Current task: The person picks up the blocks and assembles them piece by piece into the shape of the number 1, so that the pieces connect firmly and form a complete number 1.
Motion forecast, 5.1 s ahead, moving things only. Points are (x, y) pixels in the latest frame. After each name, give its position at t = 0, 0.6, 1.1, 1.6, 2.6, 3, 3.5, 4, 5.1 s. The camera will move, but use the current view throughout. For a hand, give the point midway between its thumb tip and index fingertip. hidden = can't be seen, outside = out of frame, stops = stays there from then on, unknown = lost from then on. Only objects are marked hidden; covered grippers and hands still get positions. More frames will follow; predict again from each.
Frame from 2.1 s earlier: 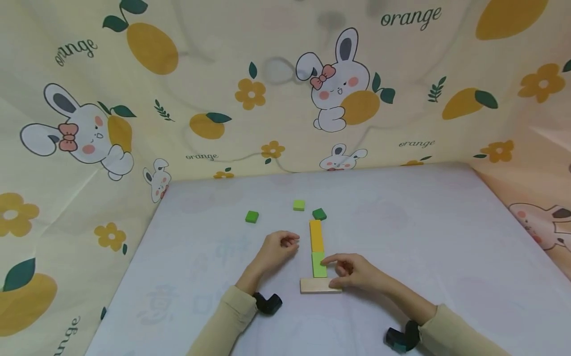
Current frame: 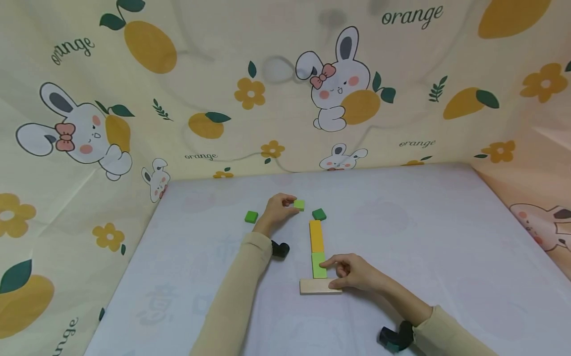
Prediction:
light green square block: (299, 205) (299, 204) (300, 208) (305, 212) (309, 215) stops
left hand: (303, 205) (303, 204) (304, 209) (308, 213) (312, 216) (311, 215) (309, 214) (296, 215) (258, 214)

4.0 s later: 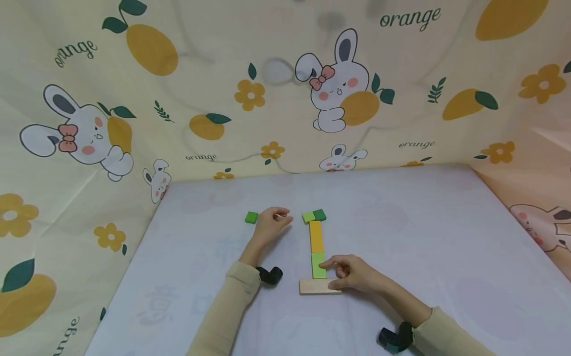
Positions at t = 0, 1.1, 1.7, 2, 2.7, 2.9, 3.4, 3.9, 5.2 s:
medium green square block: (252, 218) (251, 216) (252, 217) (252, 217) (256, 217) (259, 219) (268, 220) (278, 221) (294, 220)
left hand: (296, 215) (258, 215) (256, 218) (257, 218) (261, 219) (263, 220) (272, 222) (281, 223) (298, 221)

